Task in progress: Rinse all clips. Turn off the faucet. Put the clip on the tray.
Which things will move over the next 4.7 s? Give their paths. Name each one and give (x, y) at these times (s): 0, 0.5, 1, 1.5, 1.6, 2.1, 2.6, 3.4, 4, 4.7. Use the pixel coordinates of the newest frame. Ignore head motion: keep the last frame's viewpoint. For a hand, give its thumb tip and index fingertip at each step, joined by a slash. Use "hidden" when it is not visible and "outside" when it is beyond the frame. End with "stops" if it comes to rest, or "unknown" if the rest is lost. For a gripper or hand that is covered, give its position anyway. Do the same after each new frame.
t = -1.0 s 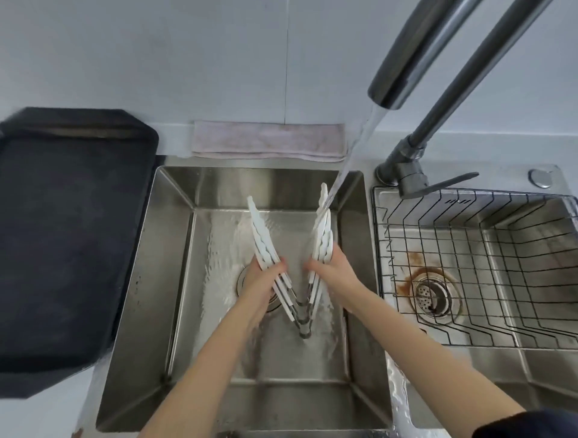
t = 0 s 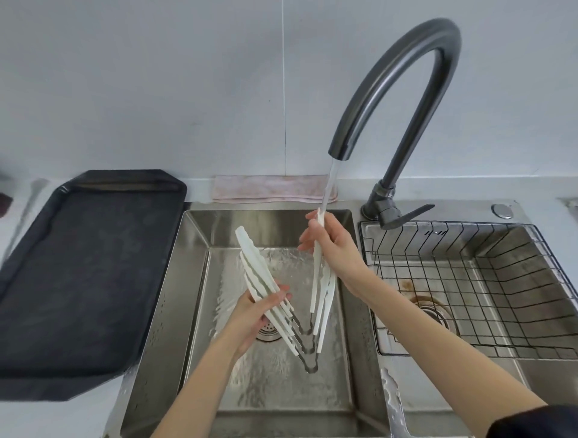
bunch of white tongs: (296, 289) (302, 283) (321, 264) (332, 259) (333, 260) (321, 275) (320, 267) (319, 263) (313, 271) (330, 263)
left hand: (285, 294)/(286, 285) (292, 280)/(290, 271) (328, 210)/(320, 208) (346, 190)/(334, 214) (344, 197)/(337, 206) (312, 239)/(296, 223) (297, 232)/(295, 230) (294, 229)/(292, 225) (288, 238)/(285, 237) (309, 244)/(307, 234)
right hand: (307, 219)/(302, 218) (311, 251)/(316, 252) (336, 247)/(338, 251) (348, 242)/(354, 245) (350, 241)/(357, 245) (340, 245)/(345, 249) (394, 225)/(391, 226) (417, 196)/(407, 203) (319, 254)/(334, 244) (343, 235)/(346, 240)

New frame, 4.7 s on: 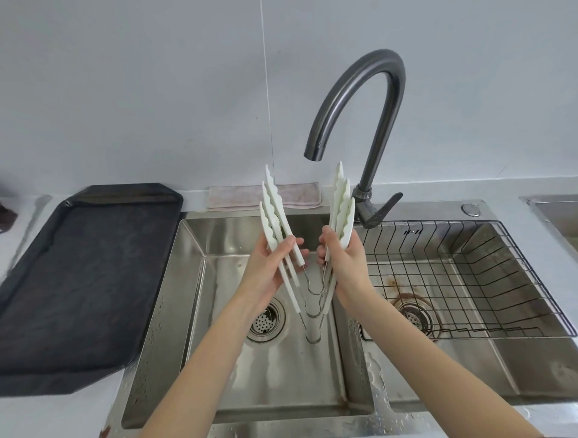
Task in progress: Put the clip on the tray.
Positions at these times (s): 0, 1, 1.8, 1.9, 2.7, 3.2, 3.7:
bunch of white tongs: (309, 248) (257, 272) (102, 248) (108, 248) (116, 252) (107, 244) (107, 244)
left hand: (293, 236)/(292, 229) (241, 255)/(240, 251) (108, 238)/(108, 235) (112, 239)/(115, 238) (116, 244)/(102, 237) (121, 255)/(111, 245) (121, 241)/(103, 220)
right hand: (322, 228)/(324, 232) (271, 259)/(270, 260) (132, 242)/(132, 241) (134, 241)/(134, 240) (141, 234)/(172, 229) (123, 255)/(151, 222) (136, 245)/(152, 212)

